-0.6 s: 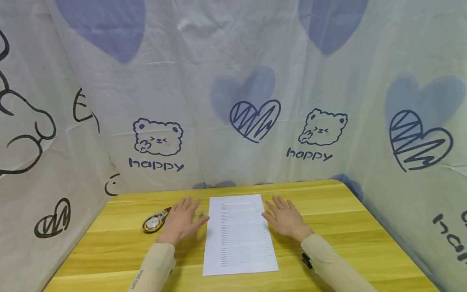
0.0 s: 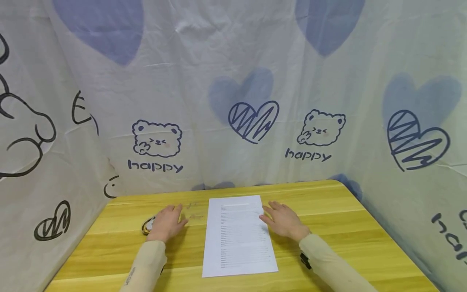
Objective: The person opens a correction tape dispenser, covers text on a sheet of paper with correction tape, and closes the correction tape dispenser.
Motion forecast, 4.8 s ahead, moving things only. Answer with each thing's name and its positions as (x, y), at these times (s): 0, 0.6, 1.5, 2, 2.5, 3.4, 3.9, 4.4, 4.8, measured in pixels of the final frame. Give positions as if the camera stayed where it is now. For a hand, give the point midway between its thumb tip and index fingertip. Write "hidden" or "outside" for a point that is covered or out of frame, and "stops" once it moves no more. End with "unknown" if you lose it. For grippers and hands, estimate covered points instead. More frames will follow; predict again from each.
black and yellow correction tape dispenser: (149, 225) (153, 223) (158, 219) (162, 216) (175, 213) (203, 215) (218, 214) (234, 210) (239, 208)
small dark dispenser cap: (168, 212) (168, 212) (166, 211) (166, 207) (176, 207) (198, 197) (210, 199) (218, 203) (221, 204)
left hand: (185, 209) (173, 213) (165, 216) (167, 209) (180, 201) (202, 196) (215, 197) (227, 201) (229, 200)
right hand: (259, 208) (259, 208) (256, 211) (254, 210) (250, 210) (244, 213) (238, 211) (233, 201) (232, 201)

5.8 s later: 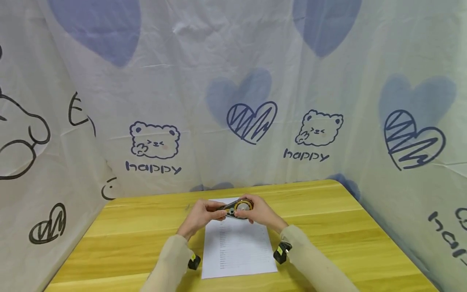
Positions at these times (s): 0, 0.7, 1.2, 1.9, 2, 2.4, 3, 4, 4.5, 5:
black and yellow correction tape dispenser: (240, 208) (242, 208) (249, 203) (248, 204) (247, 204) (246, 204) (241, 207) (236, 205) stops
left hand: (226, 207) (223, 210) (214, 207) (215, 212) (217, 213) (222, 219) stops
right hand: (233, 205) (236, 205) (241, 199) (242, 205) (242, 206) (241, 204) (236, 206) stops

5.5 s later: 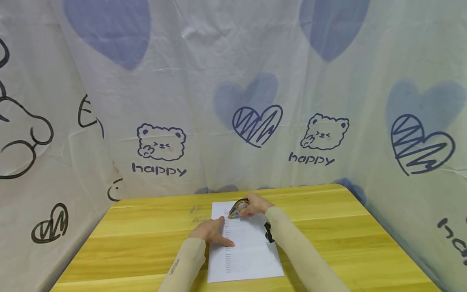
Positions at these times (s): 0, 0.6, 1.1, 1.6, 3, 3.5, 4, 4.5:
right hand: (240, 207) (240, 206) (241, 207) (241, 206) (247, 207) stops

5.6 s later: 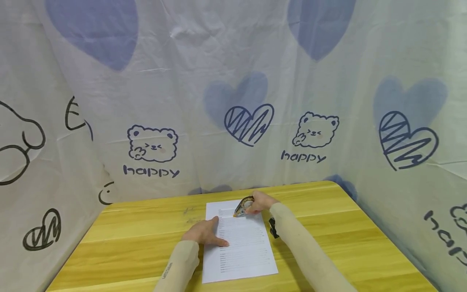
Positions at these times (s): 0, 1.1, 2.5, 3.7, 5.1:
black and yellow correction tape dispenser: (244, 205) (247, 205) (252, 204) stops
right hand: (245, 205) (248, 205) (254, 203) stops

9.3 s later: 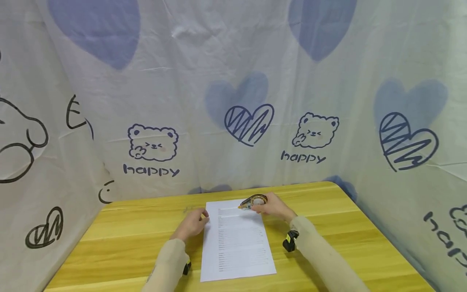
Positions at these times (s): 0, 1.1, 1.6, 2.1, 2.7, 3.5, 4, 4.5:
black and yellow correction tape dispenser: (254, 202) (248, 203) (245, 203) (245, 204) (244, 206) (242, 209) (240, 211) (231, 216)
small dark dispenser cap: hidden (209, 213) (214, 209) (219, 208) (225, 210) (225, 212) (222, 209) (220, 203)
left hand: (208, 213) (218, 210) (220, 207) (225, 206) (230, 208) (230, 210) (227, 209) (224, 201)
right hand: (250, 205) (243, 205) (241, 203) (240, 205) (238, 208) (236, 209) (235, 209) (230, 216)

